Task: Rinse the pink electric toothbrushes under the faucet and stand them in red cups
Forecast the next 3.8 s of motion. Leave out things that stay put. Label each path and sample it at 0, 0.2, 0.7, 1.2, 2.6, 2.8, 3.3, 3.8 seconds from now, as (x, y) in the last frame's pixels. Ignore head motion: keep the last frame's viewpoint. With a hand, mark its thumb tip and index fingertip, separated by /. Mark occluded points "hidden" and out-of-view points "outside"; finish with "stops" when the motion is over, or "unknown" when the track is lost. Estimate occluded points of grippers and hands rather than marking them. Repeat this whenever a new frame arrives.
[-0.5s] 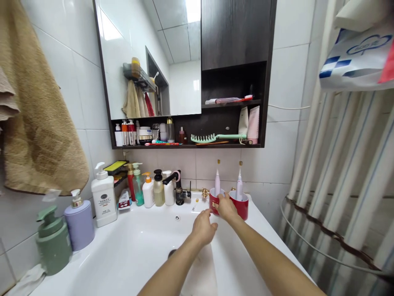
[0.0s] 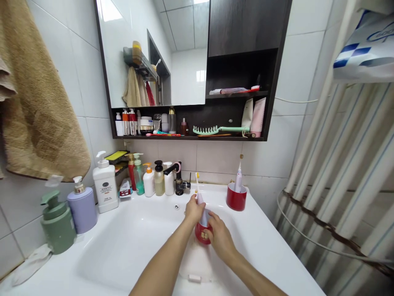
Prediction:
red cup with gold print: (203, 232) (198, 240) (202, 241) (201, 238) (203, 234) (201, 236) (200, 233) (200, 233)
pink electric toothbrush: (201, 206) (198, 213) (210, 231) (204, 228) (205, 237) (199, 237) (195, 243) (193, 247)
left hand: (203, 205)/(198, 198) (199, 205)/(199, 204) (200, 206)/(201, 205) (195, 208)/(196, 211) (195, 207)/(199, 210) (191, 212)/(193, 215) (184, 223)/(186, 226) (183, 223)/(185, 225)
right hand: (211, 230)/(205, 228) (206, 238)/(201, 238) (211, 234)/(208, 235) (212, 243)/(211, 243) (209, 246)/(205, 232) (207, 254)/(202, 240) (206, 270)/(201, 257) (204, 268)/(199, 258)

